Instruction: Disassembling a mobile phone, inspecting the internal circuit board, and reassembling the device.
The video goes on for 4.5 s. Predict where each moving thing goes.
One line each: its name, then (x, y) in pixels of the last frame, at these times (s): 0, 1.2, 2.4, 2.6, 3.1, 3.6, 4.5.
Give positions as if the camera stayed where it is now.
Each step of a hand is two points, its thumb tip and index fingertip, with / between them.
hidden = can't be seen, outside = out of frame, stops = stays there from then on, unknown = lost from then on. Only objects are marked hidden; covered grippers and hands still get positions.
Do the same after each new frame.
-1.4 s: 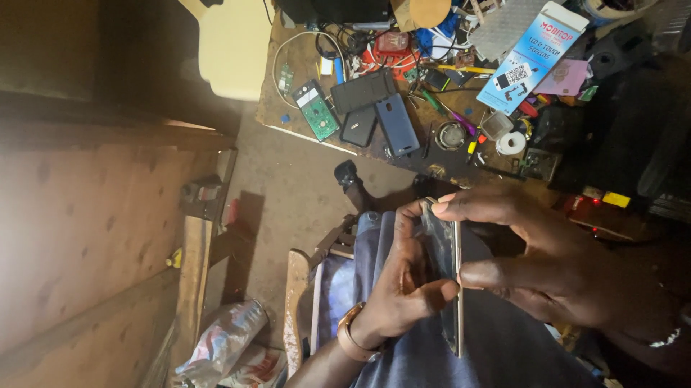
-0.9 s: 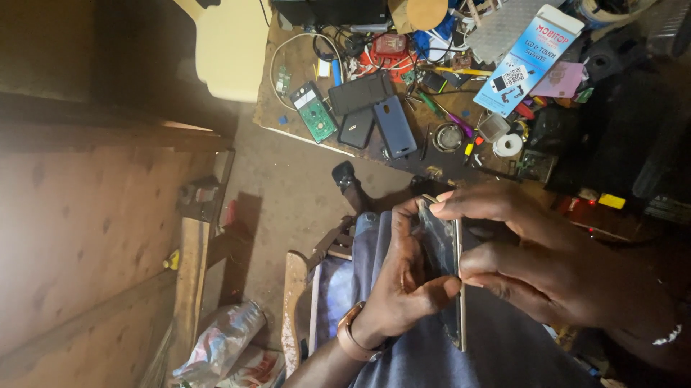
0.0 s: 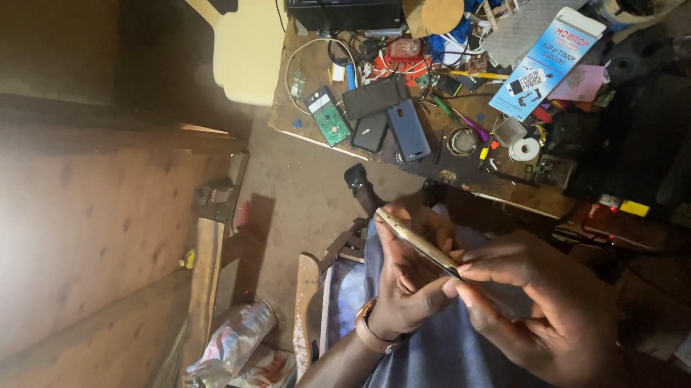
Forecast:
gold smartphone: (441, 262) (422, 271) (433, 262) (435, 262) (440, 214) (419, 262) (400, 320)
left hand: (455, 280)/(414, 223) (446, 282)/(391, 250) (446, 279)/(407, 230) (447, 276)/(413, 228) (444, 226)/(421, 165) (421, 272)/(412, 223) (400, 334)/(392, 283)
right hand: (462, 290)/(463, 274) (459, 284)/(461, 277) (457, 284)/(442, 269) (454, 280)/(444, 265) (454, 225)/(450, 212) (429, 269)/(430, 267) (412, 324)/(415, 325)

